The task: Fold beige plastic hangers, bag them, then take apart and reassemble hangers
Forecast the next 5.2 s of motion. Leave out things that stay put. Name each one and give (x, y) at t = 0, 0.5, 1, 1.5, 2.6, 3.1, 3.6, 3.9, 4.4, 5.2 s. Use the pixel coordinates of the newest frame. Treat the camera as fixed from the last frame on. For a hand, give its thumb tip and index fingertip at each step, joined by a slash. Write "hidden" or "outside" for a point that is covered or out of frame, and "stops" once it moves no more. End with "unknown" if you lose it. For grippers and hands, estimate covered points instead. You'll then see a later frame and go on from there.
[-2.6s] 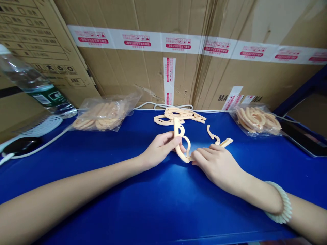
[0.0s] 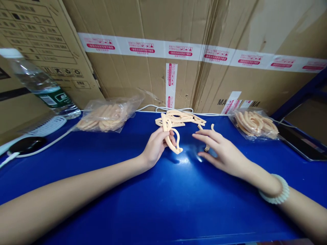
beige folding hanger body: (168, 137) (176, 140) (174, 139) (172, 138) (179, 141) (179, 139) (186, 149) (189, 151) (189, 153) (165, 147)
small beige hanger clip: hidden (183, 132) (182, 131) (181, 130) (191, 137) (203, 149) (211, 166) (213, 171) (202, 160) (216, 130)
beige hanger hook: (177, 137) (184, 144) (186, 145) (186, 145) (189, 154) (181, 158) (180, 168) (177, 167) (177, 159) (178, 148)
left hand: (171, 130)/(173, 134) (182, 138)/(185, 137) (181, 133)/(182, 138) (178, 132)/(181, 132) (181, 142)/(187, 143) (179, 139)/(184, 138) (185, 150)/(189, 145) (185, 153)/(188, 148) (188, 155)/(180, 158) (173, 129)/(169, 129)
right hand: (200, 152)/(193, 137) (194, 163)/(181, 155) (192, 166)/(180, 159) (192, 169)/(180, 161) (201, 164)/(189, 142) (203, 146)/(200, 138) (197, 149)/(193, 157) (196, 153)/(191, 162) (194, 157)/(199, 171) (219, 129)/(213, 130)

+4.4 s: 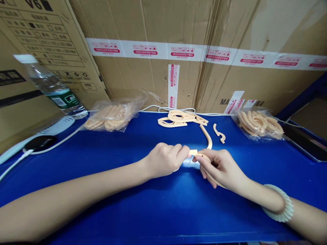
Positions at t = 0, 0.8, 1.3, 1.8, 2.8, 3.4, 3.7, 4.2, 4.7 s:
beige folding hanger body: (191, 152) (167, 146) (166, 144) (167, 145) (180, 144) (174, 147) (170, 144) (169, 140) (167, 143)
small beige hanger clip: (203, 159) (218, 130) (215, 132) stops
beige hanger hook: (179, 158) (179, 147) (180, 145) (182, 145) (204, 138) (208, 141) (206, 142) (201, 146) (193, 140)
left hand: (190, 154)/(182, 157) (175, 128)/(171, 129) (172, 128)/(169, 128) (171, 130)/(168, 129) (179, 141)/(185, 131) (193, 159)/(191, 159) (191, 158)/(188, 162) (186, 159)/(185, 167) (190, 160)/(192, 160)
right hand: (196, 156)/(200, 170) (220, 129)/(215, 130) (222, 136)/(216, 138) (211, 141)/(201, 137) (192, 160)/(195, 156) (194, 162)/(195, 157) (195, 162)/(194, 159) (193, 162)/(193, 161) (196, 154)/(192, 153)

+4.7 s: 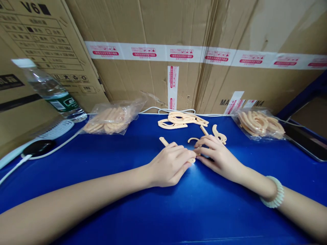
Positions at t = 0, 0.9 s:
beige folding hanger body: (168, 146) (176, 140)
left hand: (191, 162)/(194, 162) (184, 162)/(182, 161)
right hand: (197, 156)/(193, 155) (198, 155)/(188, 149)

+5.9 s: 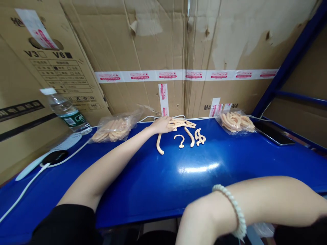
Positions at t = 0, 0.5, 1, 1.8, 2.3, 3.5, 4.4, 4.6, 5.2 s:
second beige folding hanger body: (175, 125) (177, 124) (177, 129) (172, 146) (167, 150) (167, 173) (167, 171) (165, 164) (165, 163)
small beige hanger clip: hidden hidden hidden (193, 138) (182, 133) (195, 146) (206, 131) (209, 118) (206, 135)
left hand: (174, 129)/(173, 121) (176, 126)/(175, 118) (177, 137)/(173, 121) (170, 147)/(168, 144) (165, 145)/(167, 148) (180, 158)/(180, 156) (178, 152)/(175, 163) (176, 145)/(177, 154) (175, 148)/(176, 149)
right hand: (176, 193)/(168, 176) (199, 141)/(196, 140) (193, 127)/(191, 130) (188, 140)/(191, 145) (190, 137)/(193, 139) (182, 152)/(181, 152) (196, 133)/(192, 137) (206, 125)/(205, 123) (208, 132)/(206, 129)

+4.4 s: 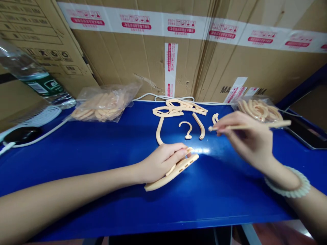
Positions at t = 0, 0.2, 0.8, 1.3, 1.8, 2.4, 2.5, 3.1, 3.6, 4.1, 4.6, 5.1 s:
second beige folding hanger body: (171, 174) (170, 164) (169, 163) (177, 161) (182, 151) (177, 149) (177, 149) (173, 147) (173, 148) (173, 148) (173, 146) (173, 136)
small beige hanger clip: (248, 127) (237, 104) (221, 126) (218, 124) stops
long curved beige hanger arm: hidden hidden hidden (185, 162) (191, 147) (211, 137) (215, 138) (230, 137) (212, 117) (204, 125) (203, 122) (206, 125)
small beige hanger clip: hidden hidden hidden hidden hidden (181, 133) (180, 133) (174, 130) (176, 132) (176, 131) (176, 130) (179, 126)
left hand: (189, 149)/(183, 162) (187, 140)/(187, 151) (185, 142)/(186, 144) (184, 139)/(188, 137) (187, 146)/(190, 152) (181, 141)/(185, 148) (181, 140)/(185, 147) (181, 135)/(179, 144) (181, 136)/(181, 145) (181, 136)/(180, 145) (180, 135)/(182, 143) (179, 138)/(182, 136)
right hand: (224, 127)/(216, 132) (229, 115)/(227, 111) (225, 123)/(222, 118) (190, 186)/(182, 182) (194, 171)/(189, 173) (189, 164)/(192, 164) (190, 162)/(194, 164) (198, 159)/(197, 165) (212, 130)/(206, 133) (208, 135)/(200, 131) (204, 137)/(199, 137) (188, 160)/(175, 156)

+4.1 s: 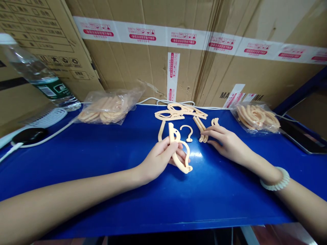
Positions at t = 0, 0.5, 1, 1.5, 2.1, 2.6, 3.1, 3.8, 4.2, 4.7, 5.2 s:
second beige folding hanger body: (175, 150) (175, 149) (175, 139) (175, 139) (182, 142) (180, 141) (180, 148) (181, 153) (182, 155) (176, 153) (172, 153)
small beige hanger clip: (178, 135) (178, 134) (181, 130) (180, 130) (192, 134) (205, 139) (204, 159) (204, 165) (200, 161) (225, 122) (217, 126)
left hand: (183, 139)/(181, 148) (182, 138)/(183, 146) (181, 142)/(183, 139) (180, 142)/(179, 131) (183, 148)/(186, 140) (180, 145)/(180, 137) (180, 150)/(186, 143) (181, 154)/(177, 154) (183, 155)/(176, 157) (181, 147)/(185, 151) (176, 140)/(179, 136)
right hand: (208, 139)/(200, 135) (204, 141)/(199, 140) (189, 163)/(177, 158) (192, 164)/(181, 161) (199, 154)/(190, 141) (204, 138)/(206, 133) (196, 148)/(193, 155) (190, 154)/(191, 166) (190, 159)/(198, 172) (221, 124)/(215, 127) (224, 129)/(212, 130)

